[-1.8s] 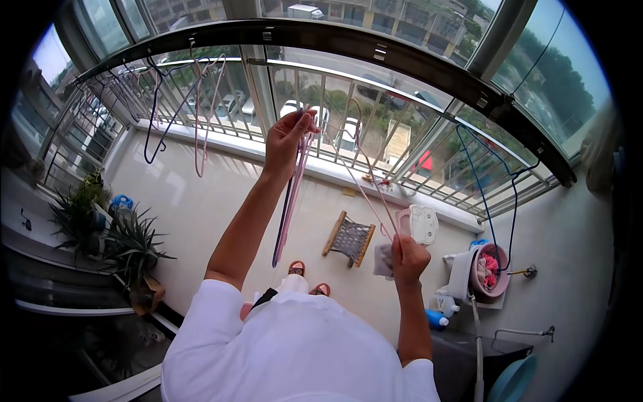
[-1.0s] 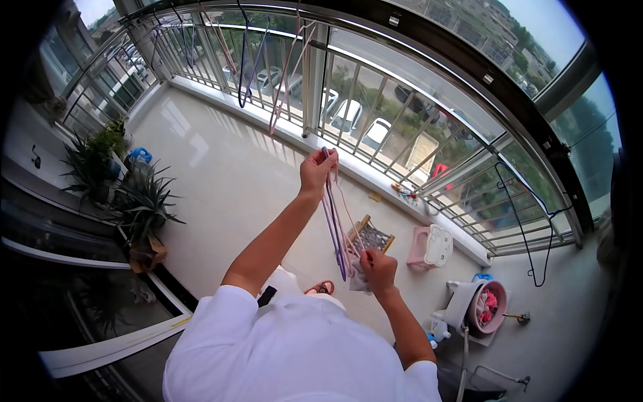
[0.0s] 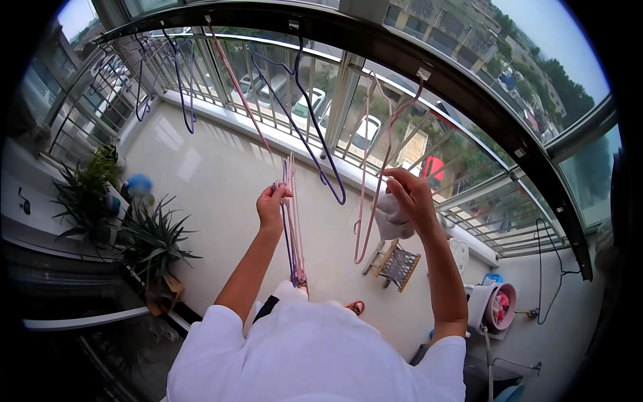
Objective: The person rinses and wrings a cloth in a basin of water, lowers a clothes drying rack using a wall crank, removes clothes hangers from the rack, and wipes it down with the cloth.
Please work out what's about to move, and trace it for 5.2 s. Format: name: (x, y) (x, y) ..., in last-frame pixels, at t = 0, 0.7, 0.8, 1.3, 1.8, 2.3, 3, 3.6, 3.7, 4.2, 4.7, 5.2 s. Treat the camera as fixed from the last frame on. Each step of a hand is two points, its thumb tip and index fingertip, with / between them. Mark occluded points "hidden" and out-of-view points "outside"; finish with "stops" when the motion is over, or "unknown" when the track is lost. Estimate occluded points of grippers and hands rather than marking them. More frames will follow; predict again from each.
light grey cloth: (393, 217) (347, 169) (344, 174) (372, 151) (324, 180) (238, 152) (244, 138) (282, 252) (282, 250) (269, 211) (184, 133) (156, 107)
bunch of pink and purple hangers: (291, 219) (254, 204) (255, 202) (249, 189) (264, 184) (229, 187) (209, 194) (235, 189) (244, 205) (226, 201) (185, 194) (159, 176)
pink hanger: (375, 161) (338, 122) (346, 130) (398, 105) (357, 144) (260, 120) (276, 98) (271, 213) (267, 218) hidden hidden hidden
purple hanger: (301, 119) (301, 119) (301, 119) (301, 119) (301, 119) (246, 112) (269, 88) (267, 212) (265, 219) hidden hidden hidden
pink hanger: (241, 90) (241, 90) (241, 90) (241, 90) (241, 90) (241, 90) (241, 90) (241, 90) (241, 90) (241, 90) (229, 72) (216, 66)
left hand: (282, 185)/(284, 185) (233, 174)/(235, 175) (231, 172)/(233, 174) (226, 162)/(227, 163) (252, 149)/(254, 151) (226, 158)/(230, 157) (209, 165)/(211, 166) (243, 171)/(251, 169) (250, 177)/(255, 176) (215, 178)/(218, 175) (179, 170)/(183, 169) (156, 156)/(161, 156)
right hand: (389, 180)/(386, 176) (344, 125)/(343, 130) (345, 126)/(338, 131) (374, 122)/(373, 115) (352, 114)/(341, 113) (247, 91)/(243, 92) (253, 94)/(250, 90) (263, 222)/(266, 222) (263, 226)/(268, 226) (250, 174)/(259, 175) (182, 84)/(192, 87) (163, 64)/(164, 68)

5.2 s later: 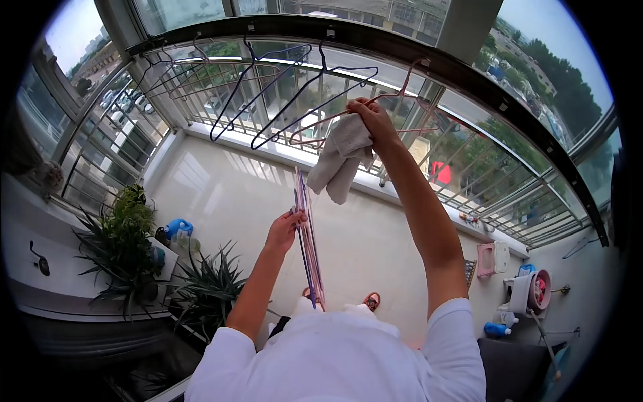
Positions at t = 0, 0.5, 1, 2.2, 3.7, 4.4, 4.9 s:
light grey cloth: (341, 156) (405, 226) (350, 286) (318, 131) (254, 105) (257, 150) (243, 191)
bunch of pink and purple hangers: (307, 236) (308, 230) (319, 235) (271, 221) (249, 190) (216, 171) (215, 178)
pink hanger: (387, 113) (411, 158) (328, 230) hidden hidden hidden hidden
purple hanger: (316, 98) (316, 98) (316, 98) (328, 87) hidden hidden hidden
purple hanger: (253, 85) (253, 85) (253, 85) (253, 85) (267, 76) (253, 112) (230, 179)
left hand: (299, 213)/(302, 211) (301, 204)/(306, 204) (322, 207)/(325, 205) (255, 204)/(256, 200) (247, 171)/(249, 169) (211, 151)/(215, 152) (210, 159)/(211, 158)
right hand: (352, 101)/(350, 106) (385, 189)/(389, 196) (334, 260)/(339, 265) (313, 78)/(309, 85) (254, 64)/(258, 67) (245, 132)/(247, 132) (226, 176)/(231, 172)

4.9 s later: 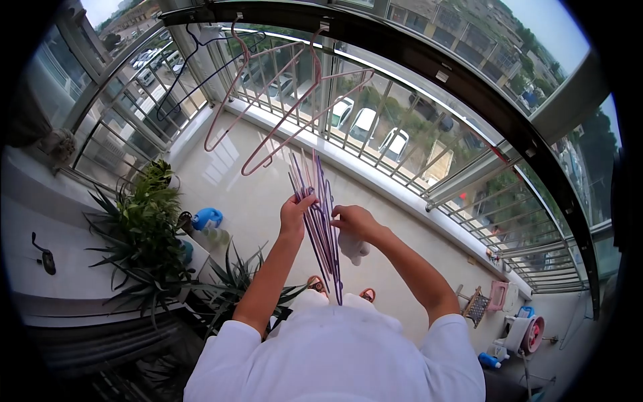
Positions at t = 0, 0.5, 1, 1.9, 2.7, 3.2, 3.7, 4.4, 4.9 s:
light grey cloth: (353, 245) (302, 148) (355, 217) (282, 102) (284, 148) (279, 160) (242, 67) (226, 87) (272, 121)
bunch of pink and purple hangers: (318, 223) (301, 234) (285, 212) (282, 180) (228, 138) (237, 135) (231, 145) (218, 148) (246, 156)
pink hanger: (309, 109) (331, 100) (331, 156) hidden hidden hidden hidden hidden hidden
pink hanger: (248, 85) (248, 85) (248, 85) (277, 51) (233, 72) (222, 88) hidden hidden hidden
purple hanger: (201, 68) (201, 68) (201, 68) (201, 68) (201, 68) (201, 68) outside (146, 53) (180, 48)
left hand: (313, 197)/(312, 193) (282, 209)/(283, 207) (272, 191)/(273, 190) (261, 170)/(260, 169) (211, 126)/(217, 127) (229, 128)/(230, 125) (221, 136)/(222, 135) (215, 136)/(214, 137) (237, 142)/(236, 140)
right hand: (333, 222)/(335, 215) (302, 98)/(302, 104) (324, 189)/(332, 193) (268, 64)/(271, 67) (256, 136)/(259, 137) (260, 148)/(265, 148) (230, 43)/(230, 47) (219, 64)/(217, 64) (248, 104)/(253, 102)

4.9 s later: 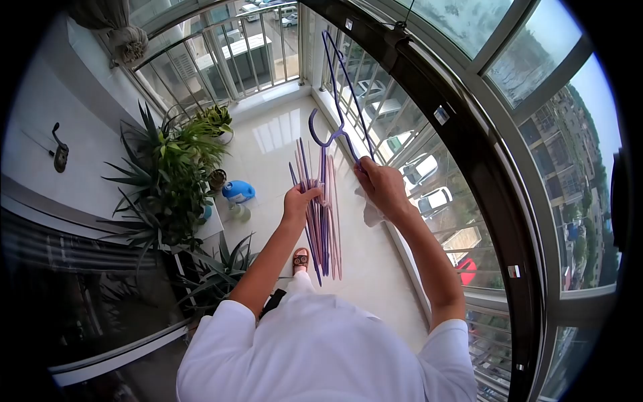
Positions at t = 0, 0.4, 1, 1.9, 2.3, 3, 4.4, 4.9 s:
light grey cloth: (373, 208) (388, 322) (410, 378) outside outside outside hidden outside
bunch of pink and purple hangers: (320, 211) (385, 272) (437, 351) outside outside outside hidden hidden
purple hanger: (347, 111) (387, 265) hidden hidden hidden hidden hidden hidden
left hand: (320, 189)/(319, 185) (399, 255)/(398, 251) (453, 336)/(454, 334) outside outside outside unknown
right hand: (359, 170)/(365, 170) (387, 289)/(391, 285) (414, 362)/(416, 359) outside outside outside unknown

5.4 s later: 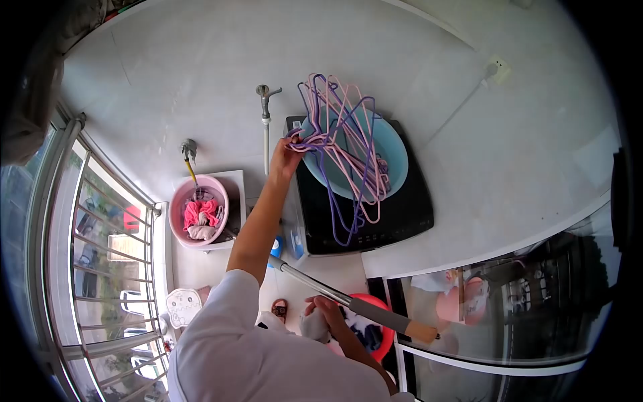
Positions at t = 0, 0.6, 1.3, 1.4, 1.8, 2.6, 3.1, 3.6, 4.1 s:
light grey cloth: (314, 325) (314, 320) (300, 333) (291, 339) outside hidden hidden hidden hidden
bunch of pink and purple hangers: (344, 151) (342, 159) (334, 162) (334, 162) hidden hidden hidden hidden hidden
left hand: (289, 139)/(293, 138) (290, 136)/(288, 142) (276, 197)/(258, 186) (271, 261)/(253, 244) outside unknown
right hand: (317, 300)/(306, 303) (318, 292)/(309, 297) (297, 309)/(293, 308) (286, 317)/(282, 315) outside unknown

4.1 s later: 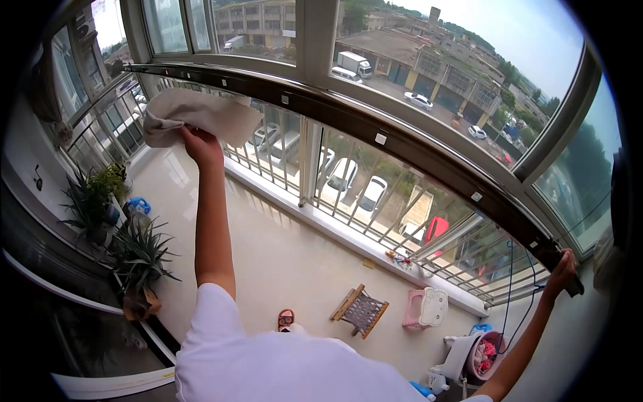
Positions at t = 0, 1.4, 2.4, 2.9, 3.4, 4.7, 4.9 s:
light grey cloth: (199, 117) (456, 201) (280, 146) (249, 115) (211, 93) (171, 69) (161, 71)
left hand: (178, 123)/(187, 110) (470, 185)/(475, 176) (267, 113)/(285, 104) (256, 95)/(264, 94) (212, 75)/(218, 73) (171, 59)/(176, 57) (161, 61)/(166, 60)
right hand: (569, 253)/(564, 253) (557, 240)/(550, 243) (562, 250)/(556, 251) (264, 90)/(273, 75) (292, 80)/(306, 76) (190, 53)/(197, 45) (181, 56)/(190, 51)

